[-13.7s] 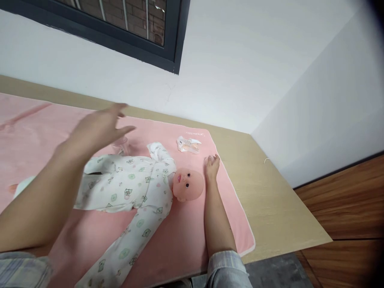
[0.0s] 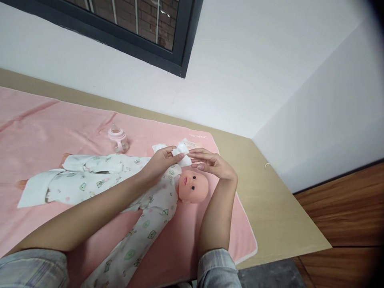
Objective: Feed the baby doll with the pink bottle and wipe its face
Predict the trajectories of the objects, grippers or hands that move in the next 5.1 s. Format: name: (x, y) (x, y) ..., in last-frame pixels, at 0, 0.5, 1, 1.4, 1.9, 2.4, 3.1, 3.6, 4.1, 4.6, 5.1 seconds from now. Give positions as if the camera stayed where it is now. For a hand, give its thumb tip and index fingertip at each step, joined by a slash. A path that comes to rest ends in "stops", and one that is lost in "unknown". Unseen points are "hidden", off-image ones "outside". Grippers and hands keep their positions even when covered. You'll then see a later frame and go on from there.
white wipe: (182, 154) (176, 176) (178, 183) (178, 183) (179, 179) (181, 176) (183, 180) (183, 178) (178, 179) (179, 184) (177, 181)
left hand: (186, 155)/(185, 154) (181, 175)/(180, 171) (179, 181)/(181, 181) (177, 182)/(180, 182) (180, 176)/(180, 175) (184, 173)/(185, 174) (189, 178)/(189, 179) (188, 174)/(188, 175) (181, 173)/(182, 171) (180, 180)/(183, 179) (179, 178)/(180, 178)
right hand: (200, 168)/(190, 155) (211, 158)/(202, 149) (200, 159)/(194, 154) (197, 159)/(193, 155) stops

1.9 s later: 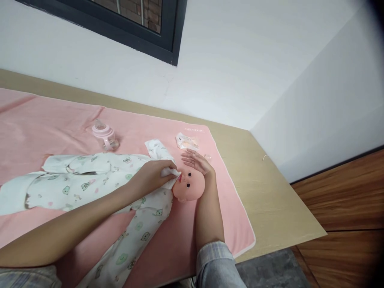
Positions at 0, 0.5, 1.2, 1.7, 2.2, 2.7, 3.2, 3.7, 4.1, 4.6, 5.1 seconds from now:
white wipe: (172, 177) (173, 174) (176, 179) (176, 176) (170, 178) (171, 182) (169, 179) (173, 174) (174, 173) (175, 179) (175, 170)
left hand: (172, 174)/(174, 173) (177, 171)/(179, 172) (182, 176)/(182, 177) (181, 172)/(182, 173) (173, 171)/(175, 168) (173, 179)/(176, 177) (171, 176)/(173, 176) (176, 171)/(178, 171) (178, 170)/(181, 171) (181, 176)/(183, 176) (179, 169)/(181, 162)

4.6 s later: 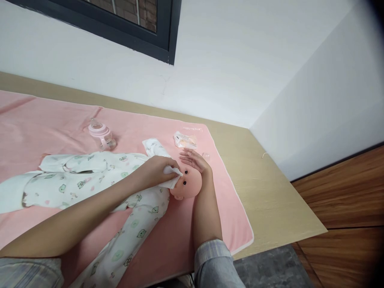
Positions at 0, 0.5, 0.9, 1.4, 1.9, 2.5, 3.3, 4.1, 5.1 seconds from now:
pink baby bottle: (103, 135) (103, 135) (103, 135) (103, 135) (103, 135) (103, 135) (98, 136) (122, 126) (157, 147)
clear bottle cap: (206, 155) (206, 155) (206, 155) hidden hidden hidden (210, 150) (208, 142) (169, 137)
white wipe: (172, 177) (172, 168) (162, 157) (152, 149) (155, 154) (188, 135) (187, 140) (187, 140) hidden
left hand: (177, 173)/(179, 173) (175, 166)/(178, 159) (164, 162)/(155, 155) (149, 150)/(150, 153) (149, 148)/(153, 147) (90, 112)/(91, 113) (95, 140)/(94, 121) (123, 129)/(115, 107) (157, 158)/(155, 128)
right hand: (188, 153)/(185, 150) (188, 153)/(185, 150) (188, 153)/(185, 149) (191, 150)/(188, 143) (158, 159)/(154, 163) (191, 139)/(189, 133) (206, 149)/(207, 145) (200, 145)/(207, 138) (146, 158)/(169, 118)

